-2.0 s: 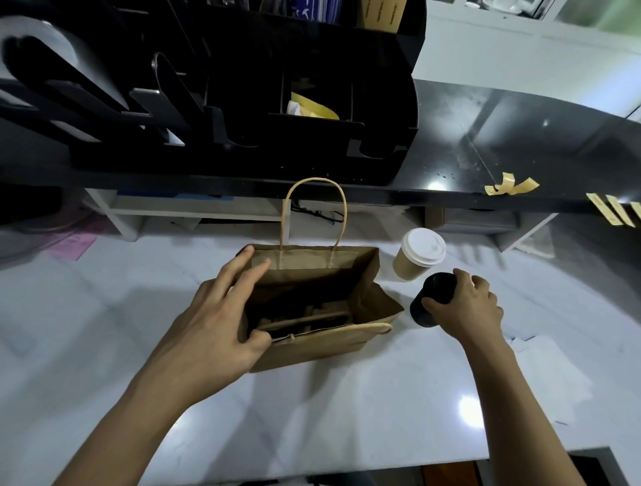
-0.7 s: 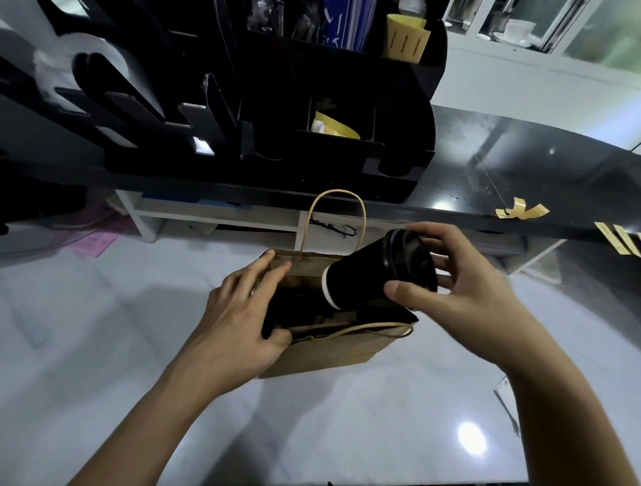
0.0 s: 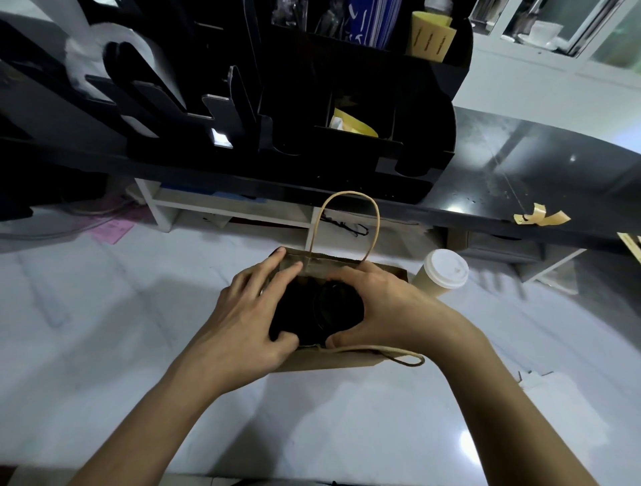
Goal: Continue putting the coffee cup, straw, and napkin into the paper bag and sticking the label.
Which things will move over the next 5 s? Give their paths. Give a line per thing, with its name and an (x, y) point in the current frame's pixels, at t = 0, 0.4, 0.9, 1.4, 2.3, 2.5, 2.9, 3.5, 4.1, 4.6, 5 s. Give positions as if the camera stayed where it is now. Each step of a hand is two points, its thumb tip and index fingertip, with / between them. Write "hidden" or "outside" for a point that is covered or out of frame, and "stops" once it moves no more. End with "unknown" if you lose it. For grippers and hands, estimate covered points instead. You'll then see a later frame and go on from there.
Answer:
black coffee cup with black lid: (329, 309) (334, 313) (325, 307) (298, 314) (288, 321) (291, 319) (299, 315) (298, 316) (296, 319) (300, 315) (304, 313)
right hand: (327, 343)/(316, 270) (339, 342)/(325, 278) (328, 329)/(327, 264) (301, 335)/(293, 278) (303, 329)/(286, 318) (304, 328)/(281, 306) (310, 320)/(285, 280) (303, 322)/(280, 284) (309, 333)/(279, 285) (312, 330)/(292, 292) (315, 332)/(294, 282)

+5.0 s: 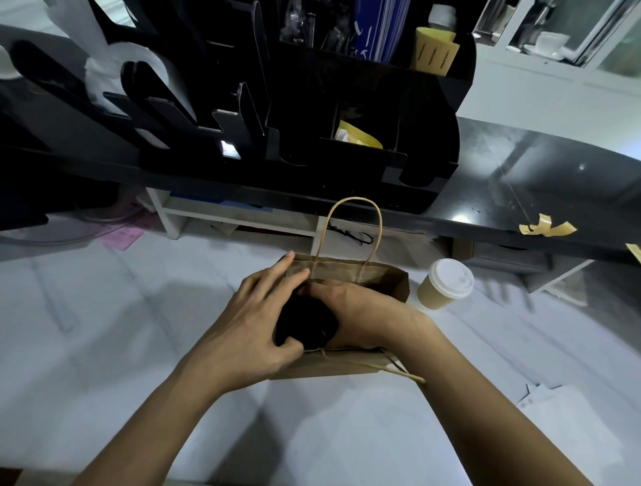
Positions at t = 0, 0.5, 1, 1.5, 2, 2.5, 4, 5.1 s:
black coffee cup with black lid: (309, 322) (308, 326) (308, 326) (308, 326) (297, 319) (329, 305) (304, 312) (293, 317)
right hand: (319, 340)/(299, 290) (391, 273)/(380, 257) (457, 277)/(460, 263) (340, 302)/(330, 282) (301, 347)/(298, 308) (342, 329)/(322, 274) (314, 335)/(293, 277) (296, 336)/(289, 304)

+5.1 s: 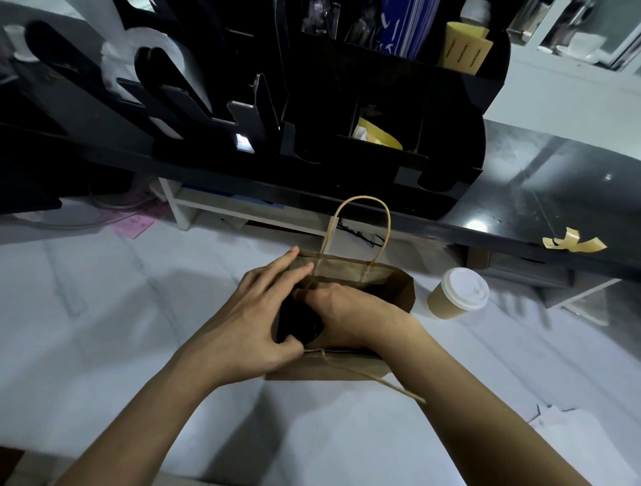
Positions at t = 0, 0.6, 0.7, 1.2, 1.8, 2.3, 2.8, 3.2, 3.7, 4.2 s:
brown coffee cup with white lid: (458, 294) (458, 294) (458, 294) (458, 294) (457, 297) (480, 275) (426, 301) (374, 316) (380, 317) (363, 323)
right hand: (301, 339)/(295, 305) (377, 295)/(373, 265) (402, 285)/(402, 261) (450, 285)/(472, 269) (438, 293)/(477, 276) (451, 270)/(497, 239) (424, 305)/(437, 247) (371, 331)/(382, 265) (375, 336)/(385, 275) (361, 341)/(361, 284)

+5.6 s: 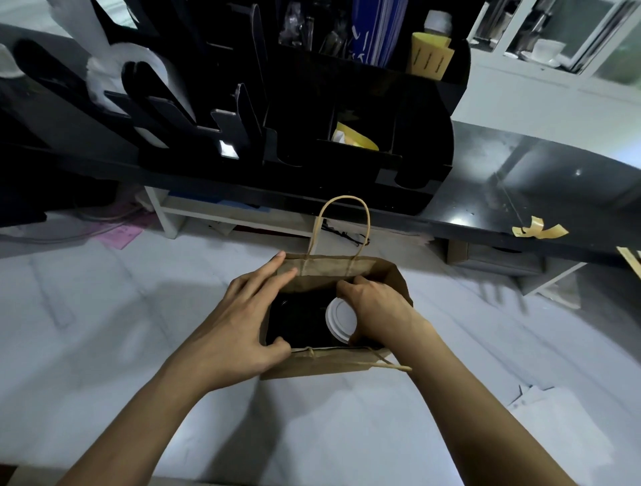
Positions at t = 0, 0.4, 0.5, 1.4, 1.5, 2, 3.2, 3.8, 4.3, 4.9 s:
left hand: (287, 342)/(300, 265) (288, 331)/(299, 259) (290, 324)/(298, 255) (331, 240)/(341, 179) (334, 223)/(343, 160) (340, 130)/(357, 84) (333, 76)/(335, 51) (330, 83)/(331, 56) (338, 86)/(340, 55) (335, 89)/(337, 61)
right hand: (351, 331)/(340, 292) (342, 315)/(337, 277) (349, 304)/(344, 271) (389, 219)/(380, 192) (390, 206)/(381, 178) (392, 118)/(385, 97) (337, 28)/(326, 13) (344, 4)/(334, 0) outside (334, 38)/(330, 31)

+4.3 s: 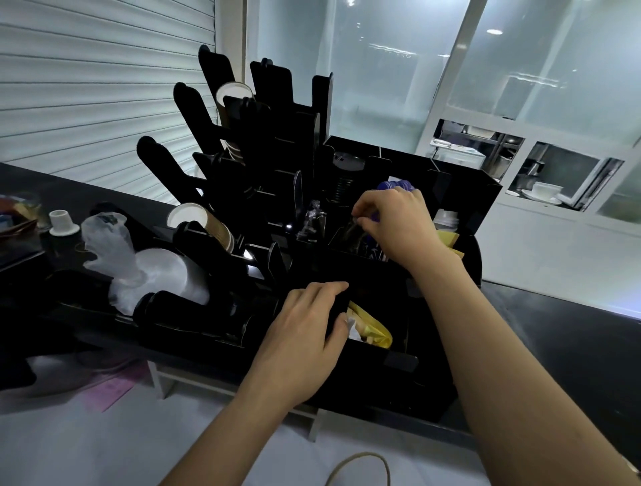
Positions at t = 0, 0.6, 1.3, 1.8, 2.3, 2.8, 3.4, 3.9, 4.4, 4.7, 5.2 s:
wrapped black straw: hidden hidden hidden hidden hidden hidden hidden (336, 237) (362, 223) (380, 265) (399, 429)
left hand: (348, 312)/(352, 278) (345, 317)/(348, 283) (342, 320)/(347, 289) (336, 321)/(342, 289) (337, 323)/(342, 290) (335, 325)/(340, 292) (330, 327)/(336, 296) (333, 325)/(339, 292) (371, 345)/(376, 301) (378, 364)/(382, 310) (363, 447)/(382, 421)
right hand: (361, 216)/(354, 211) (348, 242)/(345, 232) (355, 240)/(350, 239) (353, 243)/(345, 238) (356, 248)/(347, 243) (342, 243)/(340, 242) (321, 241)/(316, 240) (345, 222)/(340, 221) (410, 192)/(400, 191) (441, 232)/(433, 228) (430, 406)/(421, 401)

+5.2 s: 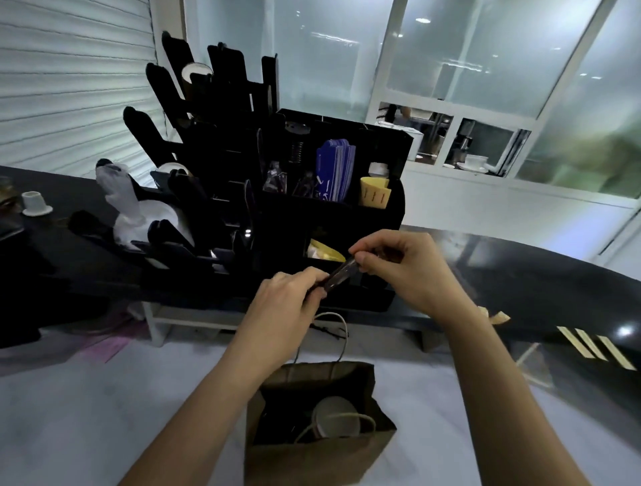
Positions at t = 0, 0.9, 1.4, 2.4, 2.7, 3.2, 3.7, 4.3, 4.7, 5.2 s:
wrapped black straw: (343, 273) (358, 336) (367, 368) (316, 388) (305, 389) (312, 391) hidden hidden hidden hidden
left hand: (322, 287)/(333, 275) (339, 352)/(360, 331) (302, 374)/(312, 355) (289, 443)/(285, 369) (288, 443)/(284, 365) (289, 441)/(285, 364) (292, 441)/(291, 364) (336, 434)/(334, 365) (364, 430)/(365, 368) (428, 399)/(437, 371)
right hand: (360, 255)/(353, 251) (380, 322)/(379, 310) (402, 345)/(402, 340) (340, 381)/(337, 376) (325, 379)/(314, 374) (329, 383)/(324, 374) (342, 384)/(339, 388) (392, 397)/(389, 399) (450, 405)/(444, 402) (509, 444)/(501, 437)

